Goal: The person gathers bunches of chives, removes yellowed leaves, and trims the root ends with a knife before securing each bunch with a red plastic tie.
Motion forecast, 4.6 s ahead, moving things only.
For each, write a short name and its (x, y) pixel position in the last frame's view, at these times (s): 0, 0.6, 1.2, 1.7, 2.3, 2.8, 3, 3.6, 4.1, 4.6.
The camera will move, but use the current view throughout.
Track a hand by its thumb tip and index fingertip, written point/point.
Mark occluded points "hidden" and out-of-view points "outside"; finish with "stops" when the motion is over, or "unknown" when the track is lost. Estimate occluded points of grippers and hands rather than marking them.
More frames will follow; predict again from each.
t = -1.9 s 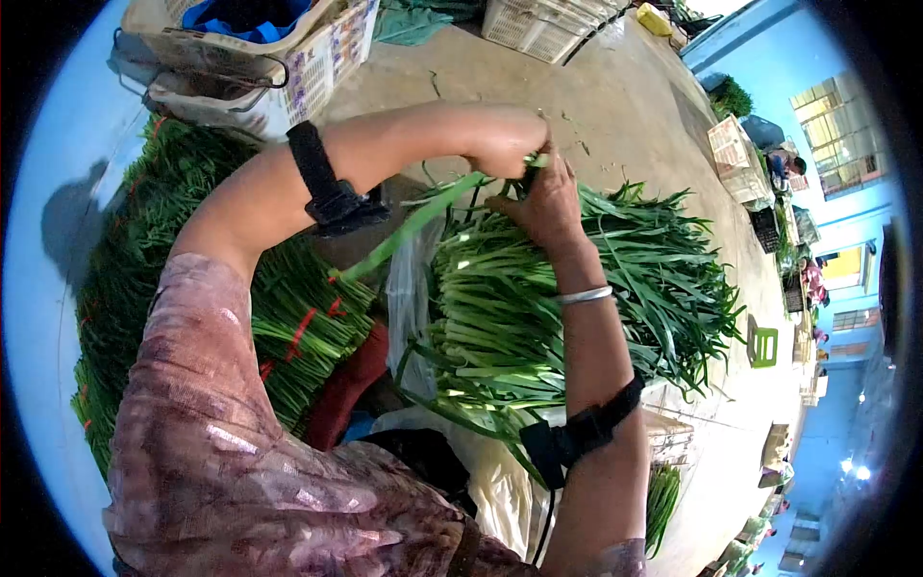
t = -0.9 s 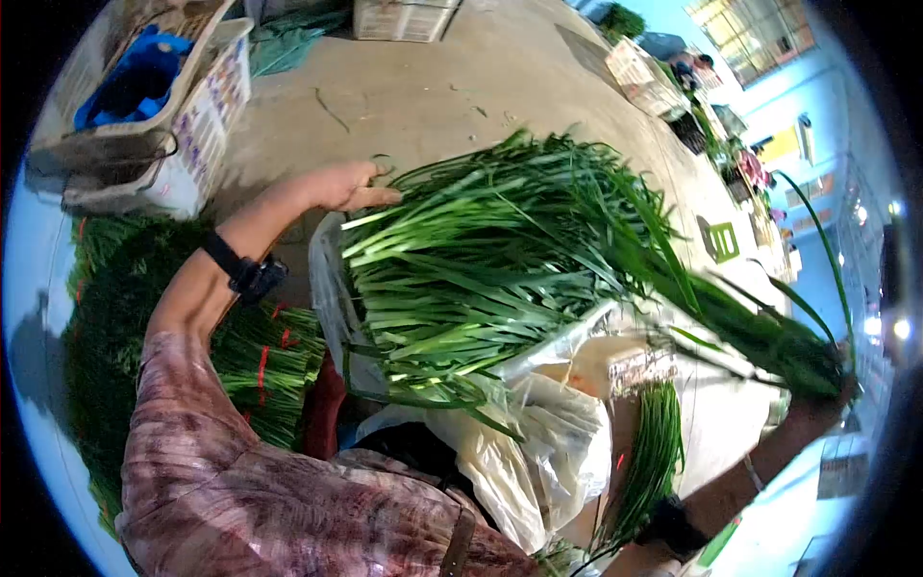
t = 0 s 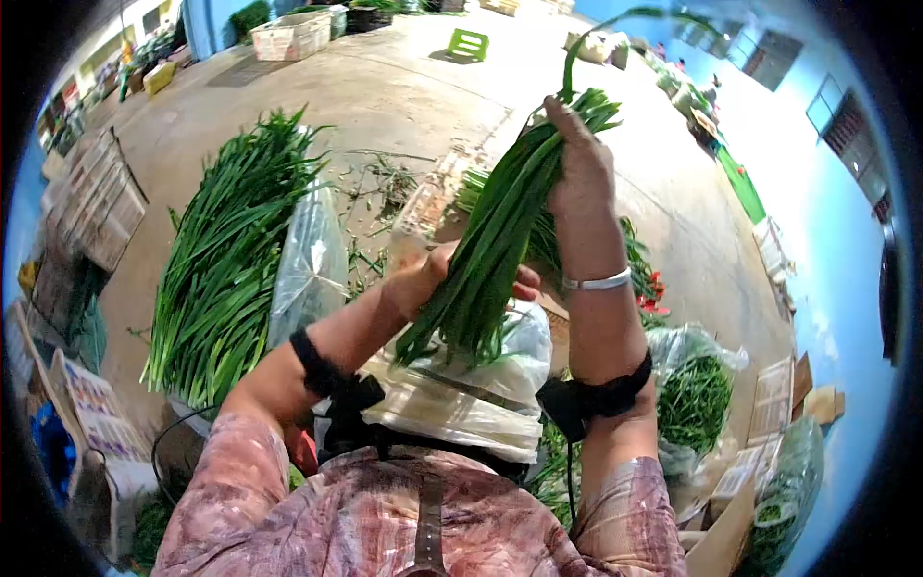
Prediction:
handful of chives: (498, 231) (517, 301) (519, 331) (533, 335) (499, 342) (501, 341) (504, 342) (510, 354) (531, 359) (543, 353)
left hand: (460, 259)/(537, 259) (483, 337)/(504, 337) (470, 353)/(479, 390) (486, 376)/(502, 355) (477, 357)/(490, 352) (481, 365)/(492, 359) (482, 365)/(492, 359) (486, 376)/(501, 364) (507, 384)/(535, 363) (527, 358)/(576, 357)
right hand: (552, 97)/(547, 107) (609, 282)/(602, 274) (638, 367)/(640, 371) (627, 326)/(633, 305) (577, 351)/(580, 342) (569, 351)/(579, 349) (561, 344)/(579, 339) (585, 391)/(581, 387) (567, 440)/(568, 444) (631, 340)/(650, 315)

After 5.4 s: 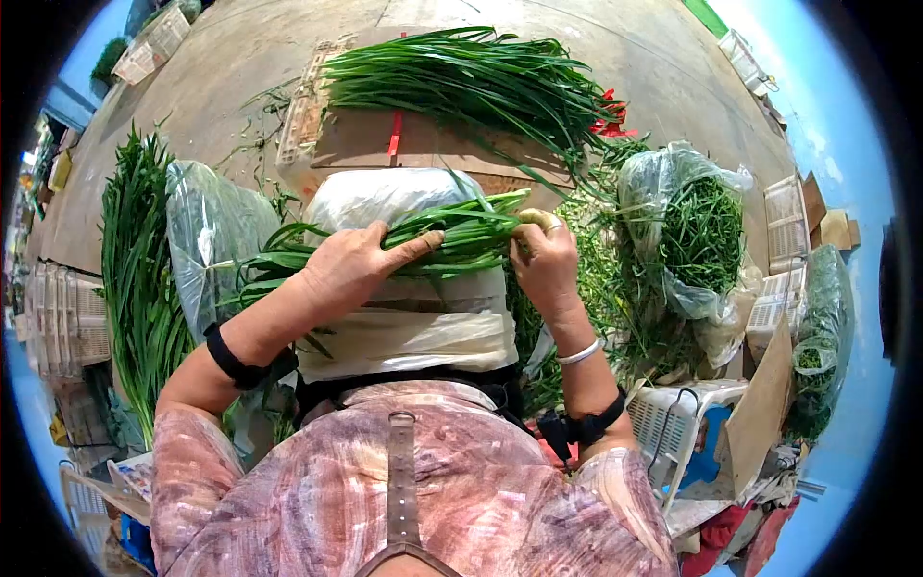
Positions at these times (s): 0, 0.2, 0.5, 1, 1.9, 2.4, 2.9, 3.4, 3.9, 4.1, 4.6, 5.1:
handful of chives: (404, 245) (407, 245) (412, 246) (413, 243) (403, 247) (366, 183) (537, 176) (516, 165) (494, 150) (496, 143) (511, 57) (468, 16)
left hand: (383, 255)/(442, 232) (385, 256)/(443, 232) (381, 263)/(441, 233) (385, 258)/(437, 237) (374, 253)/(421, 215) (377, 178)/(447, 132) (441, 119)/(470, 83) (485, 228)/(521, 249) (501, 213)/(502, 218) (508, 229)/(503, 233) (494, 66)/(501, 48) (503, 45)/(490, 26)
right hand: (514, 238)/(520, 227) (527, 226)/(530, 213) (561, 216)/(561, 203) (660, 265)/(673, 263) (592, 264)/(618, 241) (455, 229)/(447, 170) (542, 198)/(508, 183) (513, 185)/(481, 165) (526, 164)/(475, 172) (517, 150)/(472, 157) (483, 104)/(487, 90) (448, 93)/(460, 58)

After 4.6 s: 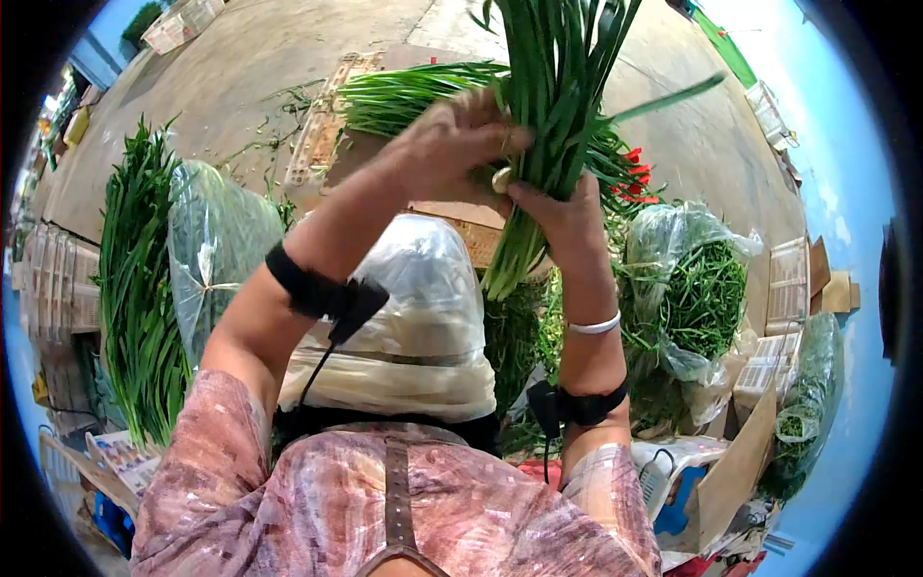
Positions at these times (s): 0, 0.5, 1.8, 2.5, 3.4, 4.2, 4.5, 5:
handful of chives: (548, 130) (506, 63) (537, 308) (488, 317) (504, 225) (441, 80) (453, 82) hidden
large bunch of chives: (469, 98) (469, 98) (469, 98) (469, 98) (469, 98) (469, 98) (469, 118) (470, 125)
left hand: (528, 144)/(537, 115) (540, 108)/(529, 80) (428, 275)/(433, 270) (408, 289)/(407, 282) (403, 227)/(419, 187) (404, 113)/(416, 89) (403, 105)/(418, 86) (402, 99)/(411, 62)
right hand: (509, 179)/(515, 161) (472, 145)/(490, 105) (652, 321)/(643, 308) (637, 306)/(653, 278) (501, 215)/(501, 206) (429, 69)/(428, 67) (427, 78)/(429, 75) (436, 87)/(433, 79)

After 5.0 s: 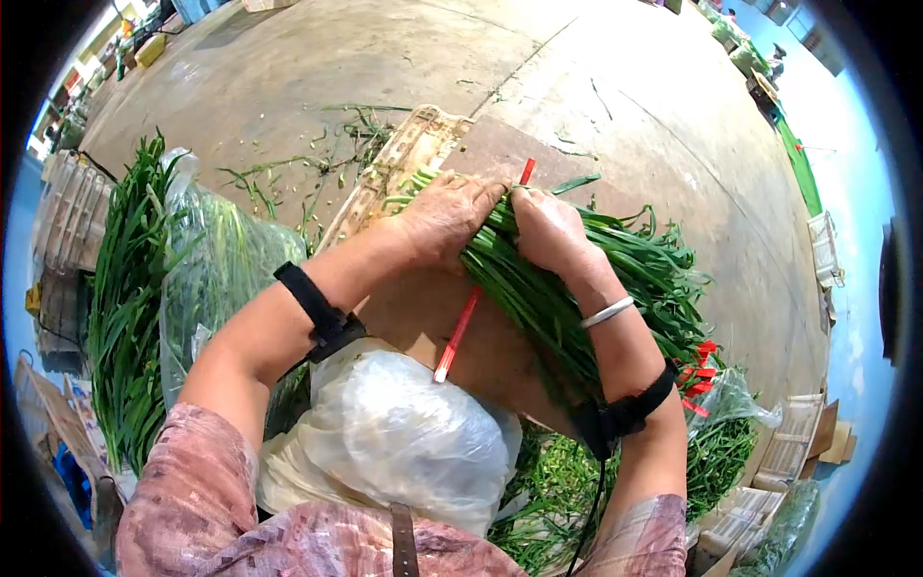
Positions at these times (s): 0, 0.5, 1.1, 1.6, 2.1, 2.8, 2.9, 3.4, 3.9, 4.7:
large bunch of chives: (548, 274) (546, 264) (549, 270) (546, 276) (554, 282) (550, 280) (548, 278) (552, 285) (554, 281) (583, 294)
red plastic tie: (469, 310) (469, 310) (469, 310) (469, 310) (469, 310) (469, 310) (469, 310) (507, 222) (480, 264) (508, 245)
left hand: (477, 224)/(504, 174) (470, 223)/(496, 192) (469, 240)/(502, 186) (416, 149)/(418, 128) (483, 250)/(516, 189) (458, 271)/(505, 209) (459, 270)/(504, 211) (456, 268)/(495, 217) (462, 271)/(503, 222) (469, 277)/(513, 220)
right hand: (525, 217)/(524, 203) (515, 187)/(520, 195) (492, 248)/(502, 194) (494, 260)/(511, 178) (493, 256)/(511, 190) (525, 191)/(536, 193) (521, 171)/(538, 175) (542, 151)/(544, 156) (500, 257)/(503, 224) (488, 278)/(495, 281)

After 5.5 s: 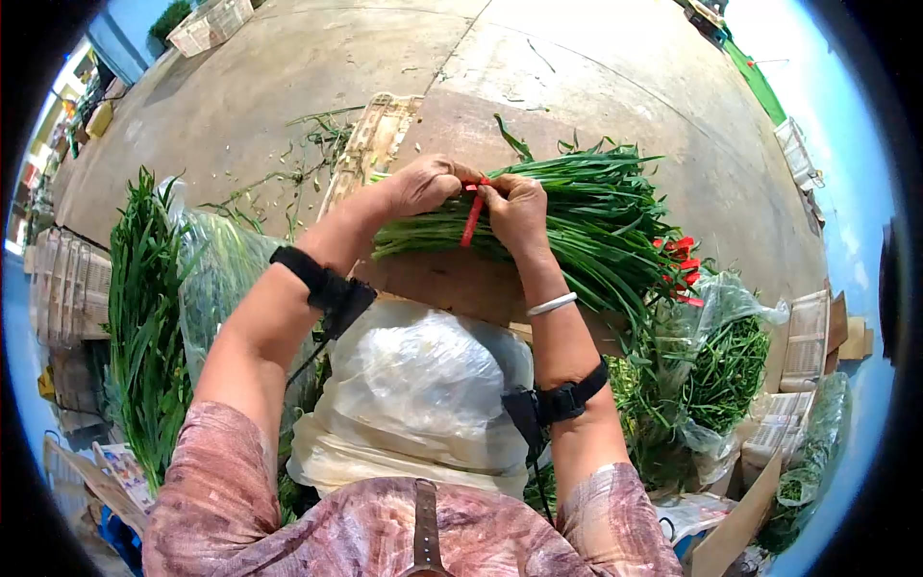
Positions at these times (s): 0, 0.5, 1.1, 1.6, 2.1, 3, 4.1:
red plastic tie: (475, 206) (474, 204) (478, 218) (466, 200) (469, 174) (472, 235) (471, 222)
left hand: (451, 191)/(481, 183) (466, 180)/(475, 181) (479, 194)/(482, 189) (479, 188)/(478, 186) (477, 179)/(473, 178) (468, 184)/(472, 183) (477, 239)/(486, 229)
right hand: (479, 184)/(483, 186) (478, 177)/(479, 174) (475, 167)/(475, 169) (469, 209)/(474, 185) (467, 195)/(467, 191) (473, 212)/(474, 208) (466, 181)/(467, 169)

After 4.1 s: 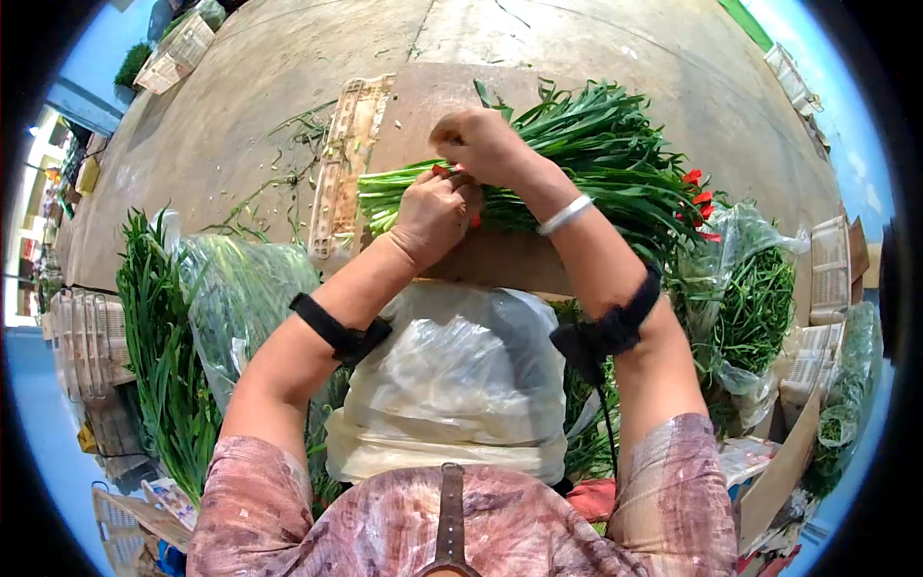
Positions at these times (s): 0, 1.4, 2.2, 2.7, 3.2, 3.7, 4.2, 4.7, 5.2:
large bunch of chives: (541, 170) (545, 170) (557, 180) (585, 176) (593, 188) (705, 313) (575, 258) (569, 246) (501, 222)
red plastic tie: (461, 188) (472, 198) (465, 193) (472, 216) (505, 220) (588, 234) (523, 246) (538, 266) hidden
broad-bladed knife: (584, 417) (584, 417) (584, 417) (584, 417) (584, 417) (584, 417) (584, 417) (570, 420) (626, 429)
left hand: (471, 203)/(478, 191) (458, 186)/(460, 175) (462, 157)/(460, 122) (449, 218)/(450, 163) (405, 206)/(438, 196) (595, 162)/(612, 69) (557, 242)/(585, 176) (570, 277)/(604, 190) (573, 269)/(605, 194)
right hand: (448, 147)/(447, 135) (483, 154)/(487, 148) (476, 176)/(485, 170) (445, 157)/(439, 144) (439, 160)/(436, 137) (622, 325)/(697, 243) (592, 442)/(592, 446) (558, 435)/(550, 453) (599, 465)/(596, 470)

